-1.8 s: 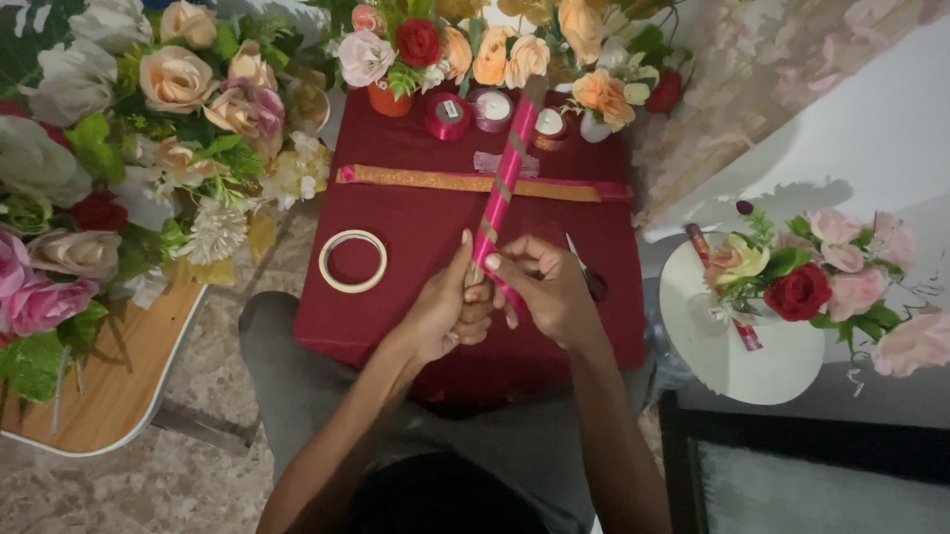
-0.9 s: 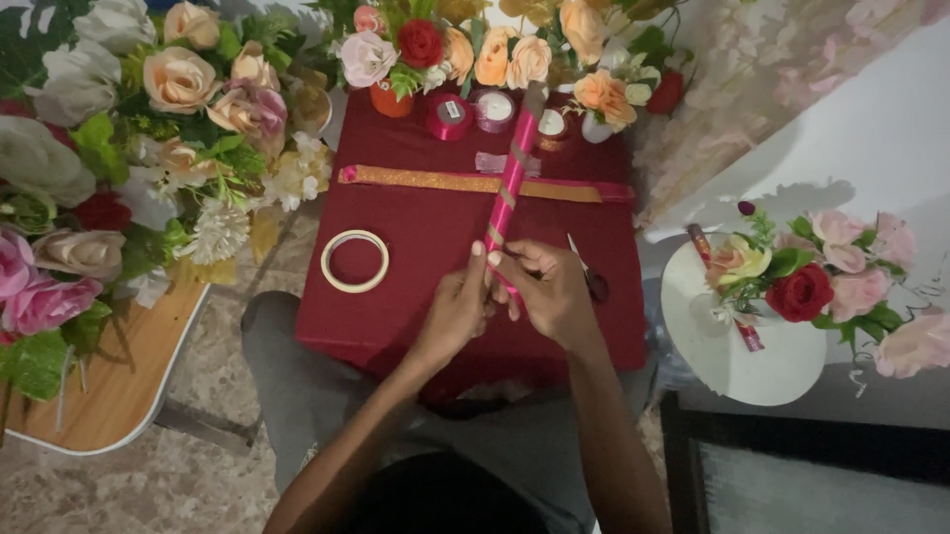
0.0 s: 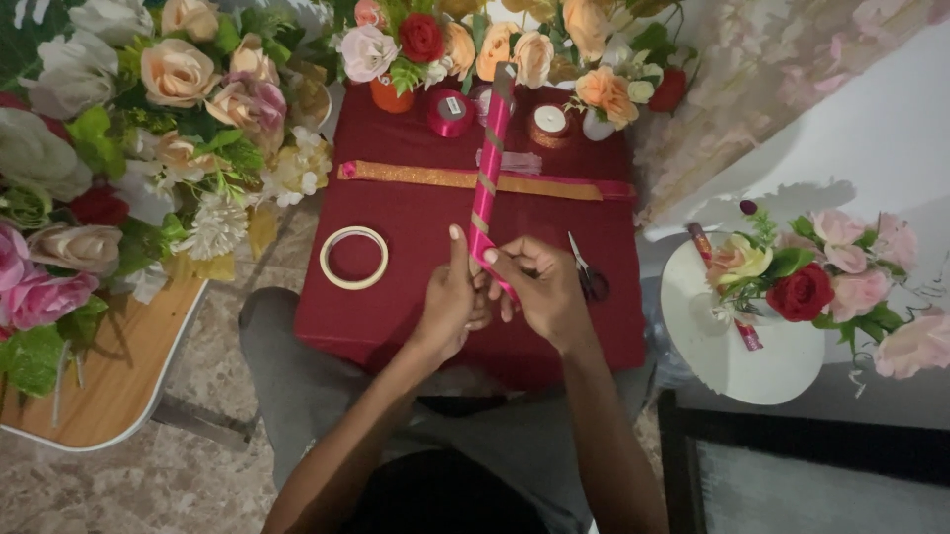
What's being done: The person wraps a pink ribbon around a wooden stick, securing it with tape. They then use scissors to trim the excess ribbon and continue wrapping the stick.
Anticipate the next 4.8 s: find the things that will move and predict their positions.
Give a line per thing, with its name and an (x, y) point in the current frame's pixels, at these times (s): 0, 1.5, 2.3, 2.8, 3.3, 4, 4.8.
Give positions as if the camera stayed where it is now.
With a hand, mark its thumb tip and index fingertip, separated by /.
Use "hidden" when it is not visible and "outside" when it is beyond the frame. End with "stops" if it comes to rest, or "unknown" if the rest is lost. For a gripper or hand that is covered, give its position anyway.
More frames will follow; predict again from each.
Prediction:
wooden stick wrapped in pink ribbon: (488, 178) (508, 180) (490, 174) (496, 175) (500, 187) (462, 218) (422, 235)
left hand: (457, 218)/(483, 285) (483, 236)/(507, 299) (461, 218)/(480, 284) (458, 222)/(475, 291) (480, 250)/(516, 290) (489, 288)/(496, 275) (492, 271)/(493, 265)
right hand: (486, 253)/(483, 264) (493, 257)/(487, 261) (484, 253)/(482, 263) (485, 261)/(484, 253) (492, 269)/(487, 282) (489, 288)/(488, 303) (502, 274)/(501, 285)

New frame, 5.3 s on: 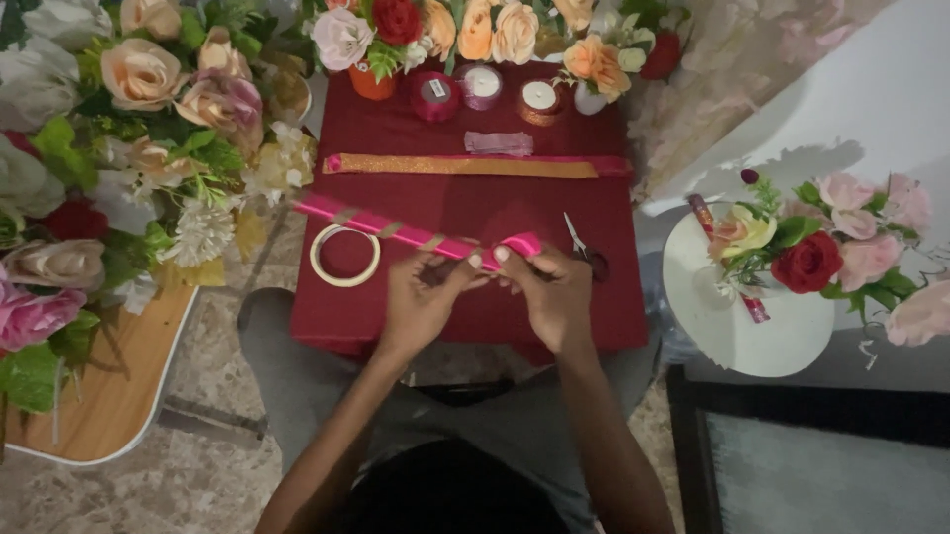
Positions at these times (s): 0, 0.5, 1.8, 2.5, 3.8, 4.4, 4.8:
wooden stick wrapped in pink ribbon: (404, 234) (407, 241) (410, 244) (414, 245) (409, 243) (405, 257) (401, 257)
left hand: (484, 256)/(483, 249) (472, 236)/(478, 240) (472, 240)/(467, 237) (482, 242)/(475, 242) (476, 247)/(466, 254) (474, 261)/(472, 253) (462, 264)/(467, 248)

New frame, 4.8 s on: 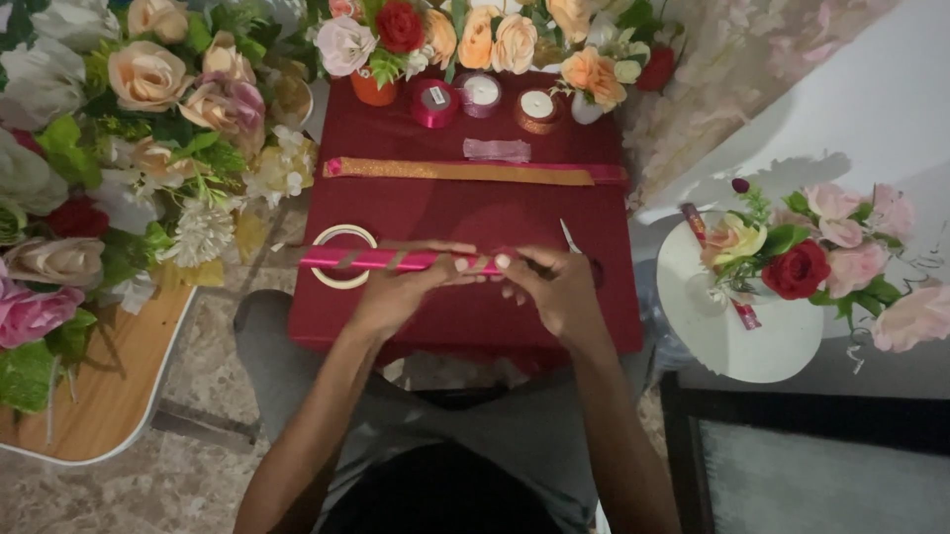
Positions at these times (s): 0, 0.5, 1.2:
wooden stick wrapped in pink ribbon: (401, 260) (403, 266) (401, 281)
left hand: (461, 268)/(466, 252) (503, 297)/(486, 276) (492, 285)/(481, 276)

